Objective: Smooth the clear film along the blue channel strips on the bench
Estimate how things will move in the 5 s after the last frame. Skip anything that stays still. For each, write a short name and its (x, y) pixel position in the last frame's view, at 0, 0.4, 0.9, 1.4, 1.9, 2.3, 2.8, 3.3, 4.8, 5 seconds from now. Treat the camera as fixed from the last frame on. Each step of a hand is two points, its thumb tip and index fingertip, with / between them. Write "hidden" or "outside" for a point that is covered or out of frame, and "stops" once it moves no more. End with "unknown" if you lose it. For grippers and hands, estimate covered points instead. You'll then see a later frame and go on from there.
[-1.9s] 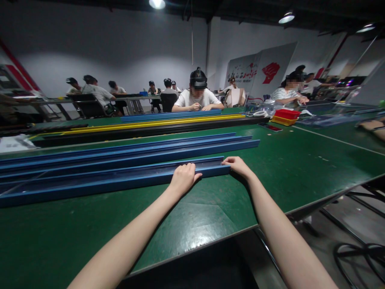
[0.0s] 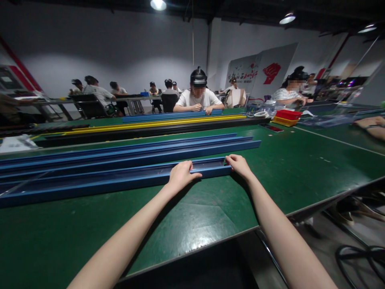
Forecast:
blue channel strip lined with clear film: (111, 181) (111, 181) (111, 180) (110, 180) (105, 182) (99, 182) stops
left hand: (201, 175)/(192, 172) (201, 175)/(191, 172) (202, 175)/(192, 171) (201, 177)/(193, 171) (187, 179)/(183, 176) (180, 180)/(176, 176) (181, 180)/(175, 176) (179, 181)/(175, 173) (180, 179)/(177, 175) (180, 179)/(177, 175)
right hand: (226, 157)/(226, 164) (225, 154)/(226, 163) (209, 162)/(211, 167) (209, 162)/(211, 167) (201, 164)/(205, 168) (189, 164)/(194, 169) (191, 163)/(194, 169) (194, 160)/(199, 168) (199, 161)/(202, 169) (196, 163)/(199, 169)

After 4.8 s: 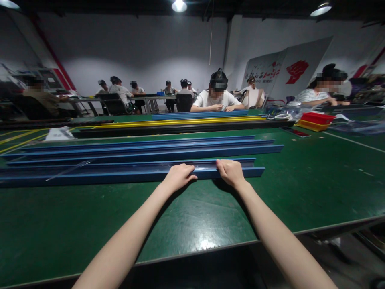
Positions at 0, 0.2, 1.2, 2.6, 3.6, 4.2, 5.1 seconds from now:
right hand: (217, 161)/(218, 169) (214, 163)/(215, 169) (208, 174)/(210, 170) (201, 174)/(208, 169) (201, 174)/(207, 173) stops

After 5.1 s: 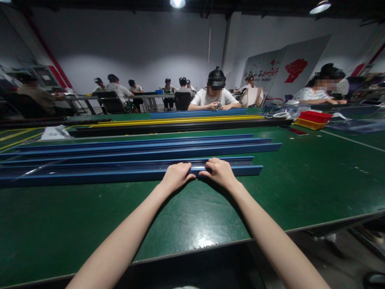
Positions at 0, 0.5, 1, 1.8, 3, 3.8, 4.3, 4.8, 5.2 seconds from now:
blue channel strip lined with clear film: (126, 173) (126, 173) (125, 173) (136, 173) (137, 172) (140, 172) stops
right hand: (200, 172)/(207, 171) (199, 173)/(206, 172) (200, 172)/(207, 171) (222, 168)/(229, 170) (214, 168)/(220, 169) (218, 168)/(222, 169) (218, 169)/(222, 168) (217, 169)/(222, 169) (205, 172)/(211, 169)

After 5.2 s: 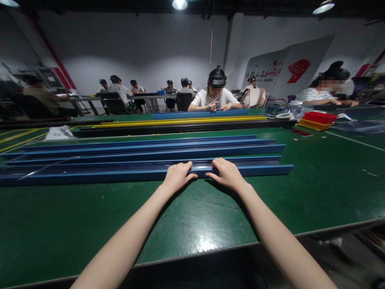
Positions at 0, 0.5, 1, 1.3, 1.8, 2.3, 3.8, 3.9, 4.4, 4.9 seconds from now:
blue channel strip lined with clear film: (144, 173) (145, 172) (147, 172) (148, 172) (148, 172) (148, 172) (155, 171) (155, 171) (155, 172) (163, 172)
right hand: (208, 173)/(213, 170) (207, 173)/(214, 169) (207, 173)/(213, 168) (207, 173)/(213, 169) (207, 173)/(213, 169) (207, 173)/(212, 169) (222, 169)/(226, 170) (220, 170)/(224, 170) (207, 171)/(212, 171) (218, 169)/(224, 171)

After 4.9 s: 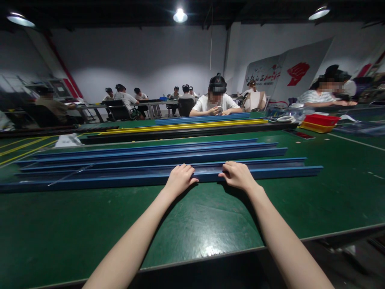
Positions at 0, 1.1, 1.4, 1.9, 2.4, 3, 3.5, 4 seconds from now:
right hand: (220, 174)/(226, 175) (214, 178)/(213, 173) (214, 178)/(212, 172) (214, 177)/(212, 172) (214, 177)/(214, 173) (215, 176)/(217, 176) (208, 177)/(211, 175) (211, 175)/(214, 175)

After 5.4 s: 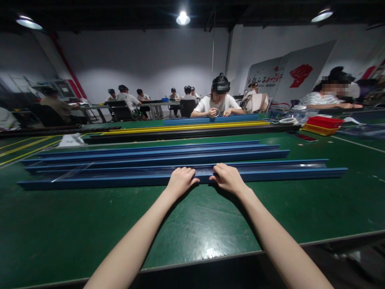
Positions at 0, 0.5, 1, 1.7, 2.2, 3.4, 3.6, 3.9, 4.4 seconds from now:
blue channel strip lined with clear film: (186, 177) (193, 176) (195, 176) (195, 176) (196, 176) (195, 176) (195, 176) (196, 176) (212, 175)
right hand: (211, 177)/(215, 176) (219, 175)/(224, 175) (222, 175)/(226, 176) (221, 175)/(226, 176) (222, 176)/(225, 175) (211, 179)/(216, 177) (210, 178)/(215, 177) (212, 177)/(217, 178) (227, 175)/(233, 177)

